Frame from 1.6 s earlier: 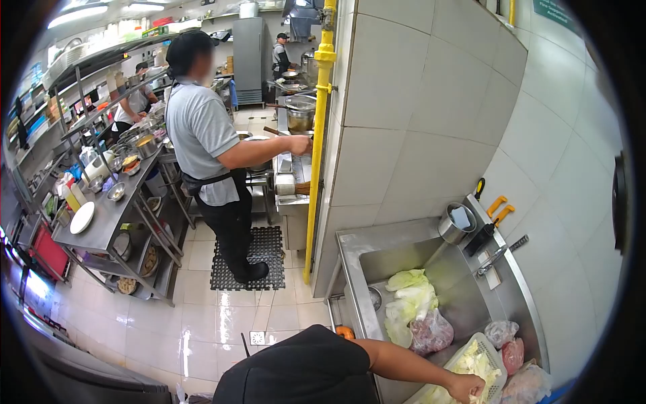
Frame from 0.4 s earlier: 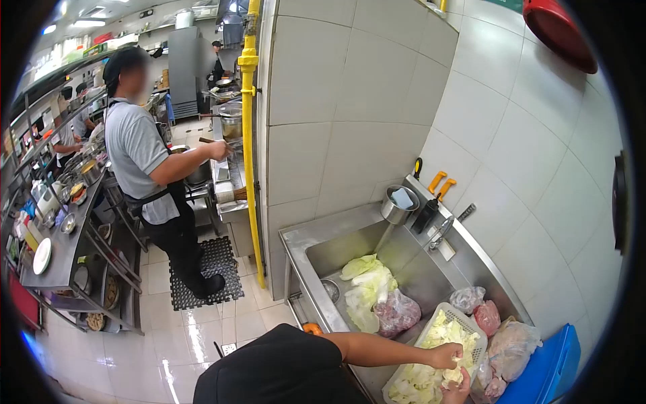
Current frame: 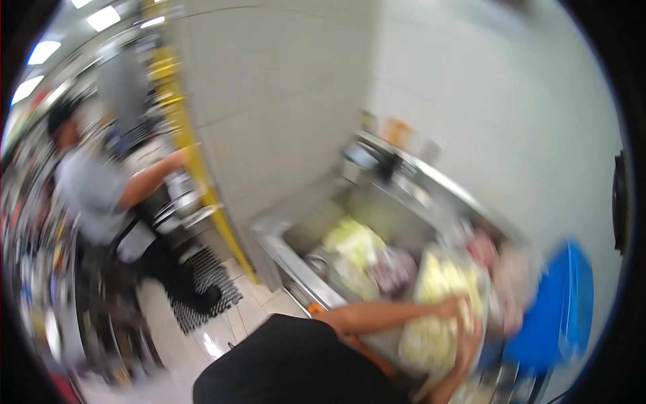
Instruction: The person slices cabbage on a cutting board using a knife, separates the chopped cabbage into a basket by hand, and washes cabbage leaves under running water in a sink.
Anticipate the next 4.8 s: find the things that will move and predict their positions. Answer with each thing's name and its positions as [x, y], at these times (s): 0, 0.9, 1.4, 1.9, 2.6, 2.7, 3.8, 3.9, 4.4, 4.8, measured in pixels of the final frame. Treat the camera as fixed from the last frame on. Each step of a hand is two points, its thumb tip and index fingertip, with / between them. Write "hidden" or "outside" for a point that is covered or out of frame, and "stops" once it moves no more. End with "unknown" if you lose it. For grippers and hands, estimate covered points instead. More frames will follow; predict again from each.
chopped cabbage pieces: hidden outside outside outside outside outside outside [498, 370] [483, 290] [459, 297]
left hand: [459, 320]/[465, 308] [447, 301]/[462, 292] [482, 301]/[502, 285] [459, 368]/[483, 353] outside outside outside/[497, 399] [489, 381]/[505, 363] [489, 281]/[483, 280] [446, 295]/[465, 283]
right hand: [461, 322]/[467, 316] outside outside outside outside outside [476, 403]/[489, 403] [483, 371]/[500, 367] [481, 306]/[490, 302] [462, 304]/[475, 296]

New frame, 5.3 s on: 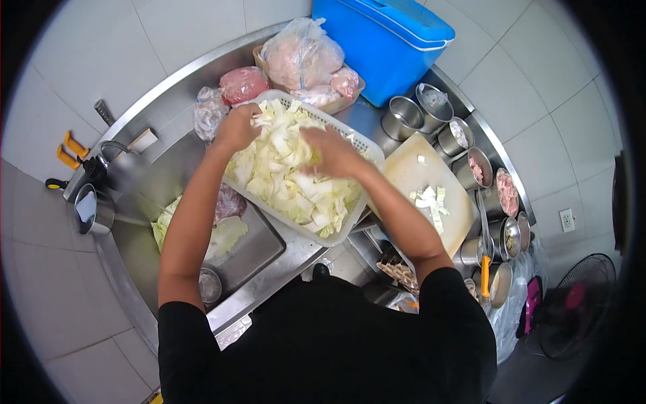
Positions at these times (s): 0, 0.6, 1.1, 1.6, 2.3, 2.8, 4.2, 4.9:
small handful of chopped cabbage: [431, 204] [431, 204] [441, 208] [444, 200] [464, 271] [423, 185] hidden hidden
left hand: [262, 131]/[259, 117] [280, 138]/[281, 125] [292, 149]/[285, 131] [439, 202]/[438, 177] [467, 267]/[469, 262] [407, 165]/[410, 161] [274, 171]/[264, 133] [242, 176]/[232, 154]
right hand: [306, 170]/[304, 132] [395, 155]/[393, 141] [445, 193]/[443, 187] [427, 212]/[439, 188] [459, 269]/[458, 262] [420, 173]/[410, 163] [310, 146]/[304, 126] [319, 161]/[311, 144]

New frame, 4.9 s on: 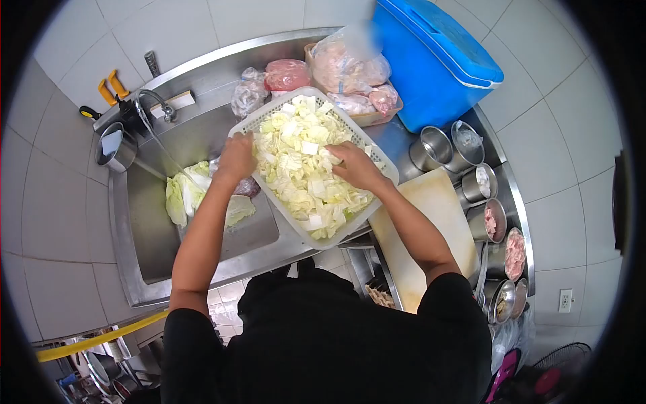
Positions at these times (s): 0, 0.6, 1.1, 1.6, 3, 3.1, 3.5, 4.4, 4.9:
left hand: [257, 157]/[254, 134] [268, 154]/[261, 138] [272, 169]/[270, 137] [167, 147]/[168, 145] [297, 159]/[300, 147] [294, 159]/[297, 146] [297, 160]/[285, 130] [279, 143]/[266, 122] [157, 140]/[168, 137]
right hand: [332, 165]/[329, 146] [316, 124]/[317, 105] [322, 167]/[309, 150] [320, 189]/[311, 164] [331, 145]/[327, 139] [333, 153]/[329, 145] [310, 118]/[310, 110] [320, 159]/[315, 141] [355, 110]/[347, 120]

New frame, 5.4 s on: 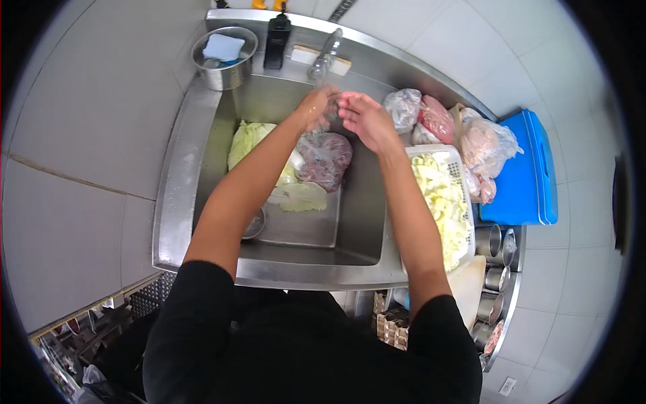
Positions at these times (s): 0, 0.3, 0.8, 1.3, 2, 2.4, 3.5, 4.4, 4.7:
curved metal faucet spout: [331, 44] [331, 44] [331, 44] [331, 44] [331, 44] [327, 41] [319, 35] stops
napa cabbage leaf: hidden hidden [296, 164] [295, 158] [306, 113] [306, 105] [218, 167] [223, 195] [253, 145]
napa cabbage leaf: hidden hidden hidden hidden hidden [272, 138] [262, 146] [275, 132] [292, 98]
left hand: [330, 85]/[339, 91] [273, 118]/[282, 114] [244, 210]/[241, 207] [242, 220]/[241, 219] [309, 109]/[304, 87] [316, 82]/[311, 81] [197, 166]/[194, 160] [206, 186]/[206, 177] [250, 127]/[247, 125]
right hand: [352, 99]/[344, 97] [303, 85]/[300, 83] [294, 163]/[298, 160] [292, 154]/[300, 144] [302, 96]/[304, 98] [324, 38]/[325, 45] [249, 168]/[252, 173] [272, 106]/[273, 103] [284, 80]/[287, 78]

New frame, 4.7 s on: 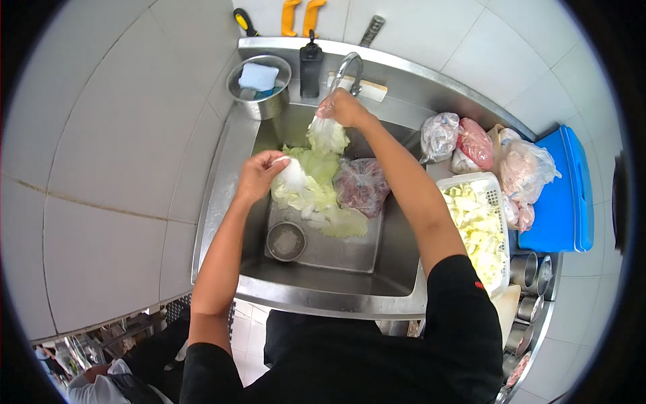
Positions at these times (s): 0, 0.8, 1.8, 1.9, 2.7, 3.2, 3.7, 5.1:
napa cabbage leaf: [291, 179] [328, 150] [236, 223] [237, 223] [296, 169] [327, 151] [311, 161] [260, 202]
napa cabbage leaf: [327, 133] [341, 153] [253, 211] [253, 210] hidden hidden hidden hidden
napa cabbage leaf: hidden [319, 182] [307, 174] [307, 170] [321, 131] [339, 152] [326, 166] hidden
left hand: [286, 162]/[284, 159] [332, 123]/[325, 114] [214, 215]/[209, 210] [218, 216]/[214, 209] [293, 135]/[291, 127] [330, 119]/[320, 107] [305, 126]/[301, 117] [248, 166]/[248, 158]
right hand: [320, 112]/[322, 108] [336, 119]/[330, 114] [301, 196]/[303, 198] [314, 190]/[316, 191] [323, 103]/[325, 100] [338, 113]/[334, 112] [313, 127]/[306, 124] [307, 133]/[302, 130]

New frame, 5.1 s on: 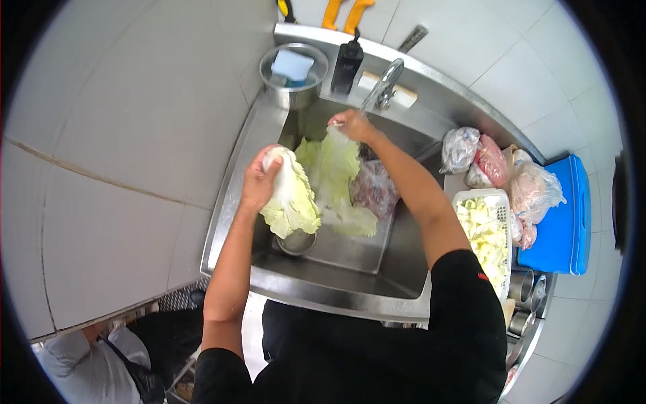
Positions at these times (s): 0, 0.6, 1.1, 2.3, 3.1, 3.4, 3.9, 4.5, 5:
napa cabbage leaf: [289, 195] [354, 172] [288, 188] [272, 213] [341, 166] [351, 163] [262, 190] [255, 201] [321, 185]
napa cabbage leaf: [339, 164] [367, 170] hidden hidden hidden hidden hidden hidden hidden
napa cabbage leaf: hidden hidden [335, 178] [341, 160] [358, 159] [367, 161] hidden hidden hidden
napa cabbage leaf: hidden hidden hidden [318, 185] hidden hidden [325, 169] [324, 161] [345, 154]
left hand: [281, 157]/[280, 148] [362, 135]/[362, 126] [275, 151]/[257, 138] [267, 180]/[262, 166] [348, 134]/[346, 124] [354, 127]/[354, 119] [236, 158]/[221, 152] [228, 176]/[225, 171] [318, 149]/[318, 143]
right hand: [336, 129]/[331, 126] [366, 121]/[362, 120] [329, 147]/[328, 147] [339, 122]/[340, 119] [357, 116]/[361, 115] [364, 124]/[355, 117] [315, 174]/[317, 180] [315, 168]/[319, 166] [340, 127]/[345, 124]

